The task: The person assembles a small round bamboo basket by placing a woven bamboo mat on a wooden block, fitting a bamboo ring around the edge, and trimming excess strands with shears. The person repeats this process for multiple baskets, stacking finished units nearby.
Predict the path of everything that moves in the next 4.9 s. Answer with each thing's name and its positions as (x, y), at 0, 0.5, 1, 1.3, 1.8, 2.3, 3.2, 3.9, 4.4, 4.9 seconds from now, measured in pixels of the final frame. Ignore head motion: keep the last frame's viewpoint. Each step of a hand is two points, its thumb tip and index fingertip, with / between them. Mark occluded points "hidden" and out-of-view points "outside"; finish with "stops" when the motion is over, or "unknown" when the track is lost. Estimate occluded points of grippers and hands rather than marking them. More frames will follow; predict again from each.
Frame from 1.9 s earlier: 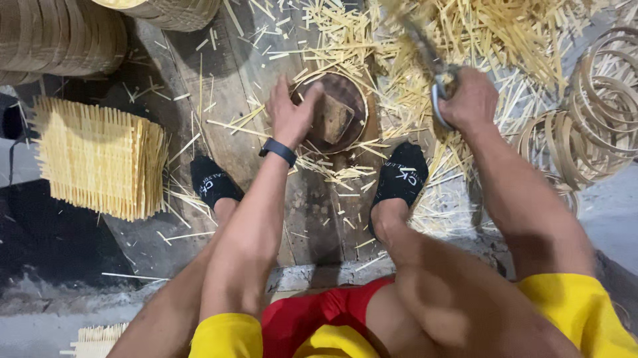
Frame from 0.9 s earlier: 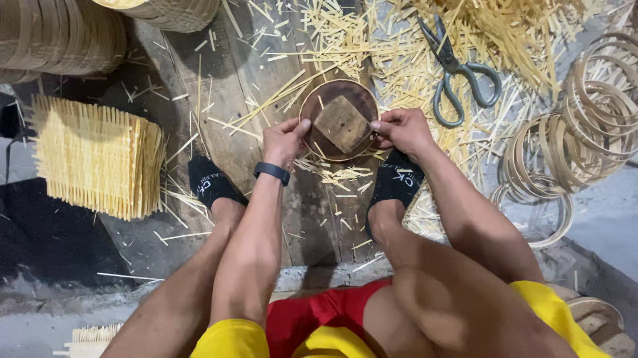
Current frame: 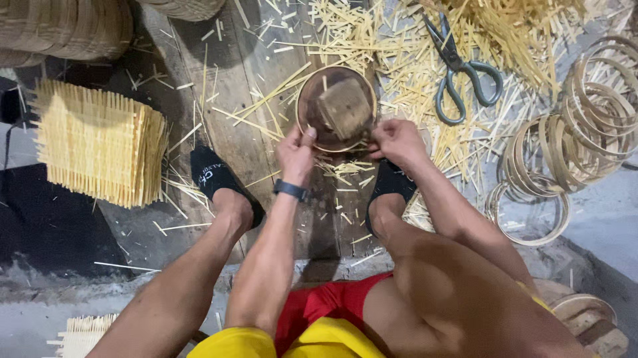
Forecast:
round wooden mold block: (337, 108) (347, 113) (379, 143) (374, 141) (377, 136) (373, 133) (315, 93) (315, 93) hidden hidden
small round bamboo basket: (337, 108) (332, 108) (296, 109) (309, 71) outside outside hidden hidden hidden hidden
woven bamboo mat: (90, 141) (90, 141) (90, 141) (90, 141) (90, 141) (90, 141) (82, 126) (57, 60) (312, 95) (313, 101)
left hand: (311, 128)/(312, 124) (310, 98)/(313, 102) (289, 93)/(276, 88) (310, 124)/(322, 103) outside outside (143, 140)/(102, 130) (64, 102)/(69, 97) (309, 139)/(302, 117) (273, 118)/(268, 106)
right hand: (371, 127)/(377, 123) (341, 140)/(364, 108) (395, 147)/(388, 131) (387, 146)/(386, 127) (394, 140)/(389, 126) (394, 133)/(385, 121) (379, 113)/(370, 119) (385, 103)/(374, 108) (360, 99)/(363, 92) (358, 105)/(369, 94)

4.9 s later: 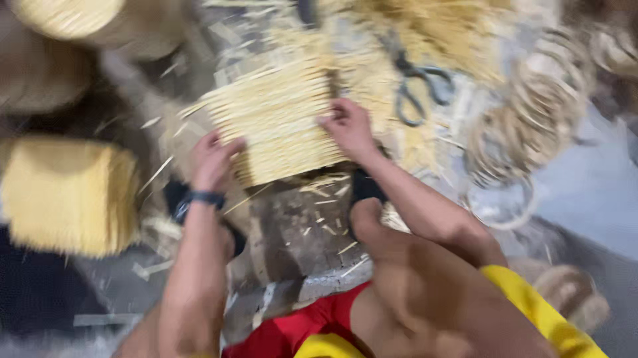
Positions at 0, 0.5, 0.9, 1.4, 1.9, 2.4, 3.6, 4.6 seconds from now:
bamboo ring: hidden (552, 80) (449, 98) (372, 206) (318, 174) (283, 145) (281, 112) (285, 116)
left hand: (242, 142)/(236, 130) (183, 161)/(161, 154) (315, 122)/(306, 91) (278, 122)/(324, 145) (213, 95)/(259, 131) (210, 94)/(217, 126) (241, 119)/(234, 115) (244, 117)/(241, 115)
right hand: (322, 117)/(331, 106) (528, 87)/(536, 80) (527, 84)/(514, 89) (320, 169)/(332, 149) (287, 116)/(295, 88) (325, 52)/(355, 93) (315, 94)/(317, 84) (313, 98)/(318, 88)

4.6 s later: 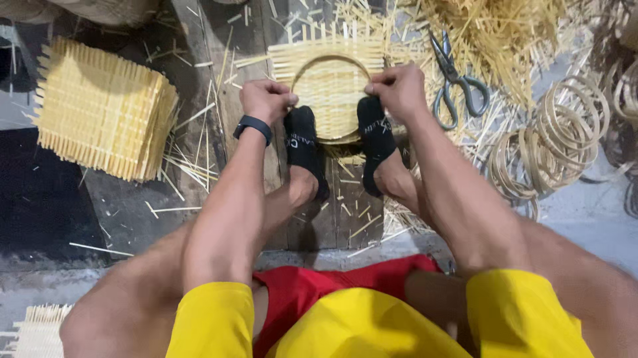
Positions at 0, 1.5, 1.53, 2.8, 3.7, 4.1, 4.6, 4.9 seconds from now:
metal shears: (453, 78) (453, 78) (453, 78) (393, 102) (385, 94) (388, 93) (400, 93) (390, 96)
round wooden mold block: hidden (352, 124) (352, 124) (348, 100) stops
woven bamboo mat: (328, 85) (343, 83) (347, 74) (342, 102) stops
bamboo ring: (332, 97) (342, 80) (345, 71) (340, 103) stops
left hand: (293, 89)/(290, 87) (340, 76)/(332, 54) (338, 85)/(333, 67) (345, 132)/(335, 80) (328, 133)/(358, 94) (348, 133)/(346, 81) (354, 129)/(336, 79) (341, 130)/(340, 82)
right hand: (365, 87)/(370, 79) (514, 73)/(531, 72) (512, 84)/(528, 83) (398, 119)/(422, 105) (405, 107)/(418, 103) (404, 104)/(421, 100) (400, 108)/(423, 102) (398, 111)/(421, 106)

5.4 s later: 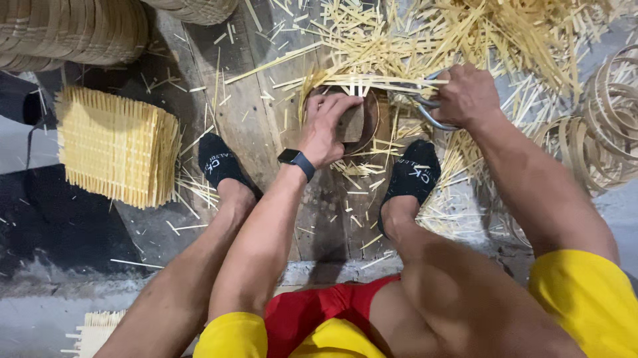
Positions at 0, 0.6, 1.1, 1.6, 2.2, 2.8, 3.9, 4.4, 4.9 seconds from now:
metal shears: (417, 92) (400, 86) (402, 86) (411, 81) (471, 62) (480, 67) stops
round wooden mold block: (346, 119) (347, 115) (340, 114) (338, 111) (345, 115) (351, 128) (354, 134) (358, 123) (355, 129)
woven bamboo mat: (343, 117) (345, 115) (338, 114) (337, 111) (343, 115) (347, 130) (350, 134) (354, 123) (343, 122)
bamboo ring: (343, 117) (345, 115) (338, 114) (337, 111) (343, 115) (347, 130) (350, 134) (354, 123) (343, 122)
left hand: (338, 141)/(356, 101) (355, 138)/(331, 84) (355, 139)/(350, 85) (341, 146)/(362, 103) (358, 139)/(333, 89) (377, 55)/(366, 27) (325, 125)/(321, 120) (334, 145)/(335, 139) (320, 134)/(320, 118)
right hand: (419, 107)/(445, 89) (416, 104)/(443, 89) (419, 96)/(441, 92) (425, 98)/(449, 98) (457, 93)/(483, 85) (377, 125)/(387, 115) (384, 132)/(387, 131) (382, 129)/(379, 134) (385, 126)/(398, 99)

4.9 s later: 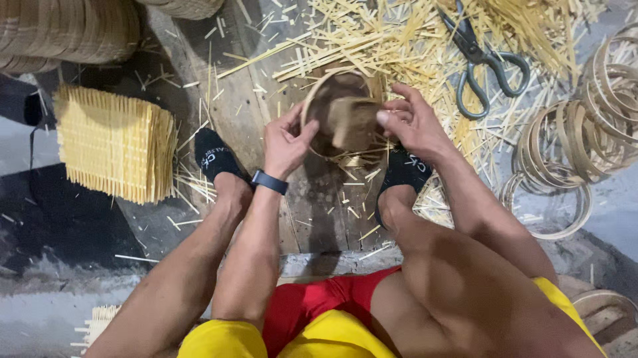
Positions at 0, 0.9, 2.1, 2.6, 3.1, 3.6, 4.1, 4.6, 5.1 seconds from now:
round wooden mold block: (347, 117) (392, 130) (380, 120) (334, 82) (330, 98) (317, 114) hidden hidden hidden
woven bamboo mat: (337, 112) (305, 113) outside hidden hidden hidden hidden hidden outside
bamboo ring: (337, 112) (305, 113) outside hidden hidden hidden hidden hidden outside
woven bamboo mat: (108, 142) (108, 142) (108, 142) (108, 142) (94, 125) (208, 82) (320, 95) stops
left hand: (315, 125)/(315, 109) (341, 112)/(320, 101) outside (200, 73)/(192, 40) (154, 141)/(135, 136) (253, 133)/(259, 112) (295, 107)/(279, 97) (260, 123)/(241, 111) (230, 92)/(202, 77)
right hand: (379, 115)/(392, 88) (412, 145)/(404, 114) (414, 138)/(401, 106) (388, 88)/(380, 60) (377, 88)/(383, 77) (398, 72)/(381, 81) (371, 102)/(377, 87) (513, 72)/(536, 60) outside

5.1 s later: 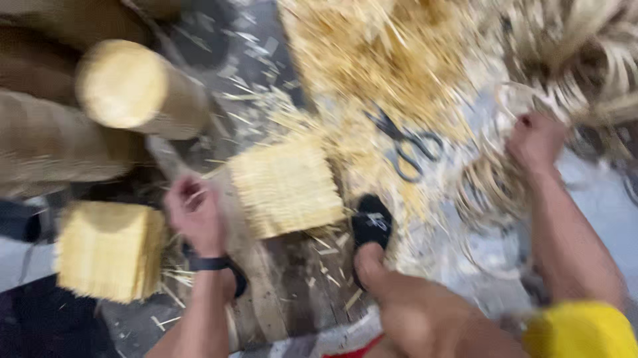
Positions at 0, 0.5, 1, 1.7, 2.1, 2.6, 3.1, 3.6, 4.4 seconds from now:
woven bamboo mat: (286, 186) (286, 186) (286, 186) (286, 186) (286, 186) (286, 186) (286, 186) (286, 186) (289, 159)
bamboo ring: (528, 111) (358, 216) (307, 229) (283, 186) (294, 176) (294, 178) (295, 180) (297, 179) (300, 168)
left hand: (209, 186)/(188, 178) (293, 161)/(311, 175) (236, 153)/(260, 182) (224, 158)/(231, 173) (259, 177)/(250, 173) (262, 184)/(255, 179) (264, 184)/(257, 183) (267, 186)/(260, 184) (282, 142)/(283, 141)
right hand: (516, 117)/(513, 116) (315, 182)/(314, 168) (256, 192)/(263, 174) (306, 141)/(297, 149) (325, 159)/(328, 154) (324, 165)/(327, 159) (323, 165)/(326, 158) (321, 162)/(325, 156) (297, 206)/(283, 167)

